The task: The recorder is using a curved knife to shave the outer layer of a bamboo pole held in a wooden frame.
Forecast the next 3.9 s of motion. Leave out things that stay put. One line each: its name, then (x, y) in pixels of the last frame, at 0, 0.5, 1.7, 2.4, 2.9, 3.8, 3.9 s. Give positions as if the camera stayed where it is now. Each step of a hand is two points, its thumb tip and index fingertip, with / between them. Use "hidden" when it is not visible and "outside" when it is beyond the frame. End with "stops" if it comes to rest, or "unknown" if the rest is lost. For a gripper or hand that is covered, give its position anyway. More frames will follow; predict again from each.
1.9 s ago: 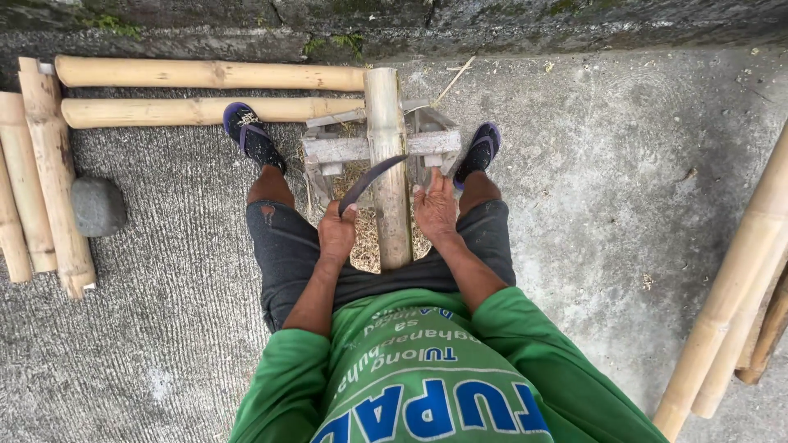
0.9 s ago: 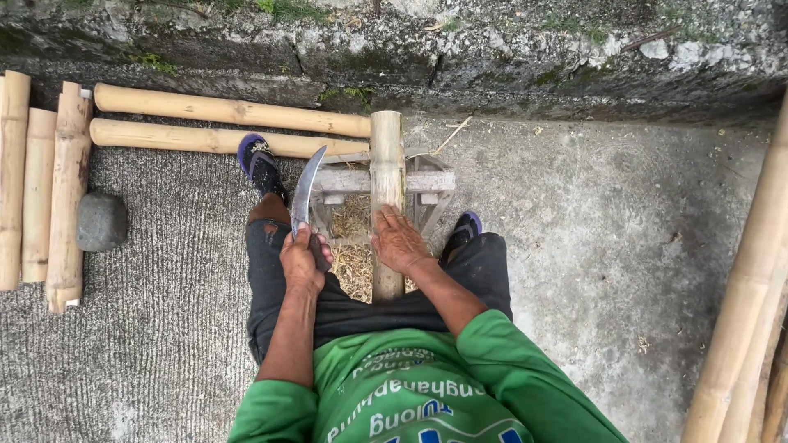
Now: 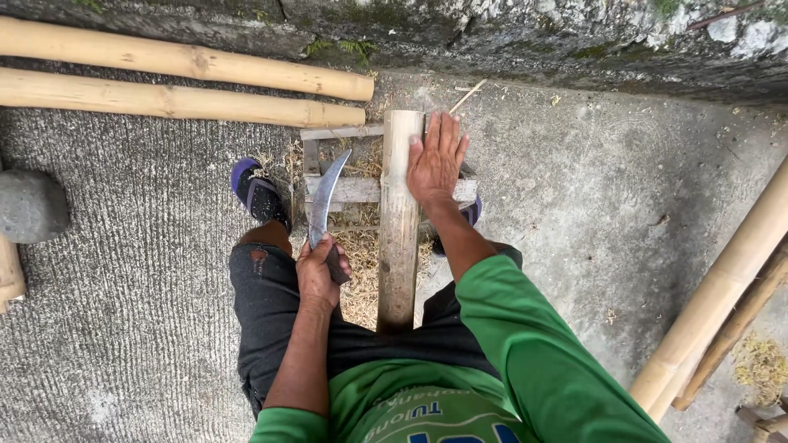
curved knife: (321, 204) (329, 228) (324, 197) (328, 218) (328, 225) (358, 199) (363, 191)
short green-streaked bamboo pole: (399, 219) (389, 222) (393, 203) (399, 236) (402, 238) (398, 212) (407, 213)
left hand: (327, 234)/(330, 238) (341, 256)/(340, 255) (335, 230)/(335, 222) (336, 245)/(339, 243) (340, 252)/(341, 250) (352, 223)/(353, 233) (354, 214)/(357, 223)
right hand: (414, 134)/(438, 109) (382, 283)/(393, 259) (367, 271)/(405, 246) (376, 277)/(419, 251) (378, 274)/(424, 249) (384, 261)/(420, 238) (402, 227)/(412, 236)

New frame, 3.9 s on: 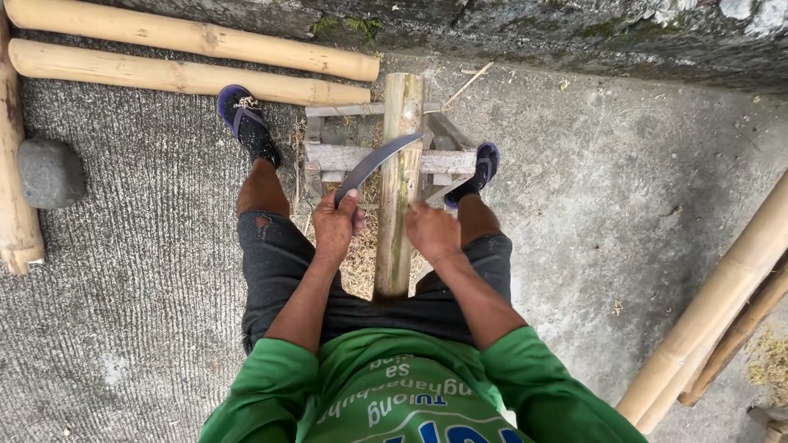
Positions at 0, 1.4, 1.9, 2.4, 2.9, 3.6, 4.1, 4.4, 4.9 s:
curved knife: (366, 169) (394, 115) (389, 149) (396, 101) (399, 96) (383, 170) (396, 116) (387, 167) (386, 144)
left hand: (356, 192)/(359, 201) (379, 122)/(364, 127) (377, 159)/(360, 161) (381, 110)/(365, 121) (387, 101)/(371, 110) (371, 180)/(355, 184) (384, 124)/(365, 133) (375, 172)/(359, 181) (373, 155)/(361, 158)
right hand: (404, 209)/(413, 220) (429, 116)/(432, 111) (423, 148)/(428, 145) (431, 101)/(438, 97) (434, 98)/(439, 97) (418, 169)/(424, 166) (429, 121)/(436, 118) (421, 162)/(428, 161) (418, 149)/(425, 149)

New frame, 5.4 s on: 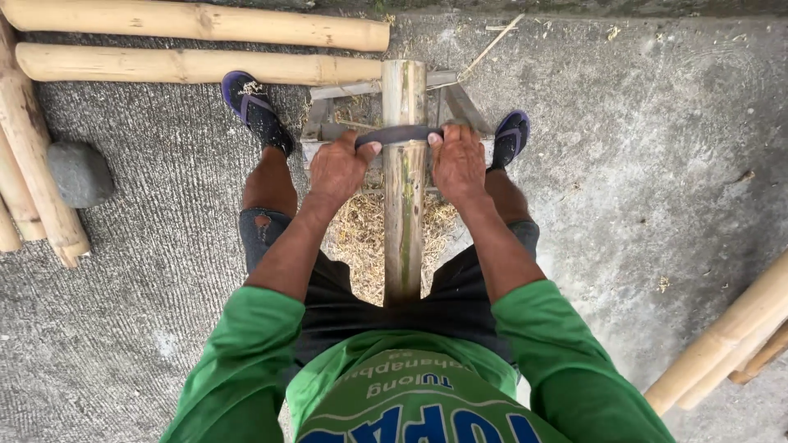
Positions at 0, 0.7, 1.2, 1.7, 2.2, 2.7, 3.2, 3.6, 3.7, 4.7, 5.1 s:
curved knife: (393, 134) (410, 155) (401, 113) (392, 106) (389, 115) (392, 169) (387, 139) (387, 110) (387, 141) (396, 122) (389, 152)
left hand: (376, 134)/(362, 140) (375, 138)/(372, 138) (375, 127)/(361, 128) (375, 139)/(364, 146) (370, 141)/(360, 148) (371, 177)/(360, 179) (367, 134)/(359, 136) (369, 147)/(364, 147) (367, 142)/(363, 145) (374, 148)/(360, 157) (367, 158)/(355, 164)
right hand: (433, 126)/(444, 126) (517, 223)/(534, 219) (522, 215)/(534, 215) (427, 105)/(428, 107) (423, 112)/(429, 115) (425, 167)/(430, 159) (426, 118)/(438, 119) (426, 127)/(436, 128) (426, 119)/(437, 123) (430, 124)/(435, 126) (427, 142)/(433, 133)

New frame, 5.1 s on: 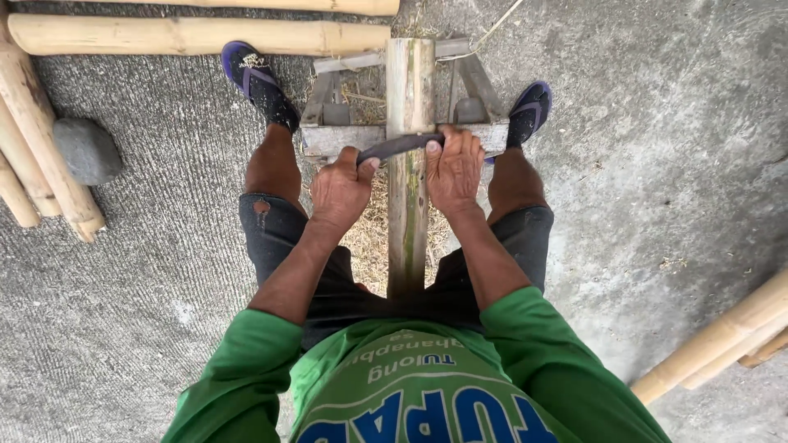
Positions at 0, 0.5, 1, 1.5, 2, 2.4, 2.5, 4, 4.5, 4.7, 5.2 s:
curved knife: (394, 146) (393, 110) (398, 132) (392, 158) (395, 150) (392, 155) (392, 128) (396, 57) (397, 67) (392, 91) (390, 120)
left hand: (371, 153)/(358, 159) (373, 141)/(361, 144) (375, 148)/(363, 153) (370, 157)/(361, 156) (372, 150)/(363, 151) (371, 159)/(362, 165) (373, 135)/(364, 144) (379, 68)/(368, 80) (378, 79)/(369, 88) (375, 102)/(365, 107) (375, 132)/(367, 140)
right hand: (434, 138)/(441, 126) (433, 119)/(440, 116) (434, 128)/(440, 126) (432, 141)/(439, 132) (435, 132)/(444, 129) (428, 142)/(439, 139) (431, 115)/(443, 118) (442, 52)/(456, 42) (438, 62)/(454, 55) (433, 89)/(451, 82) (435, 116)/(447, 107)

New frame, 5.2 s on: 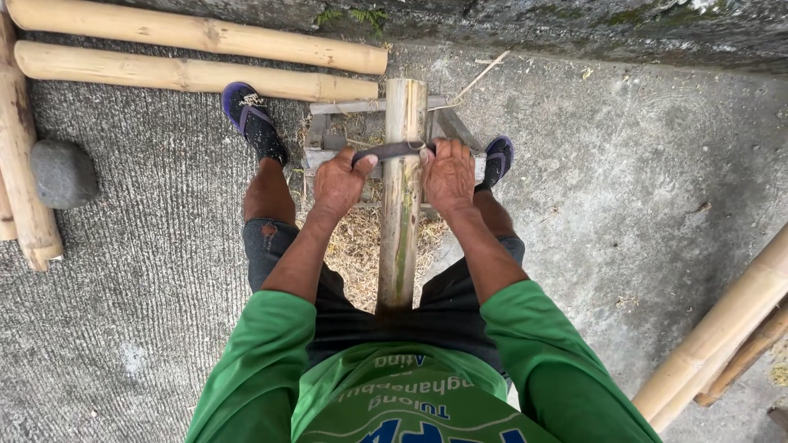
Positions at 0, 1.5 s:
curved knife: (387, 151) (395, 98)
left hand: (374, 160)/(365, 168) (381, 108)/(376, 122)
right hand: (425, 149)/(435, 144) (428, 89)/(443, 85)

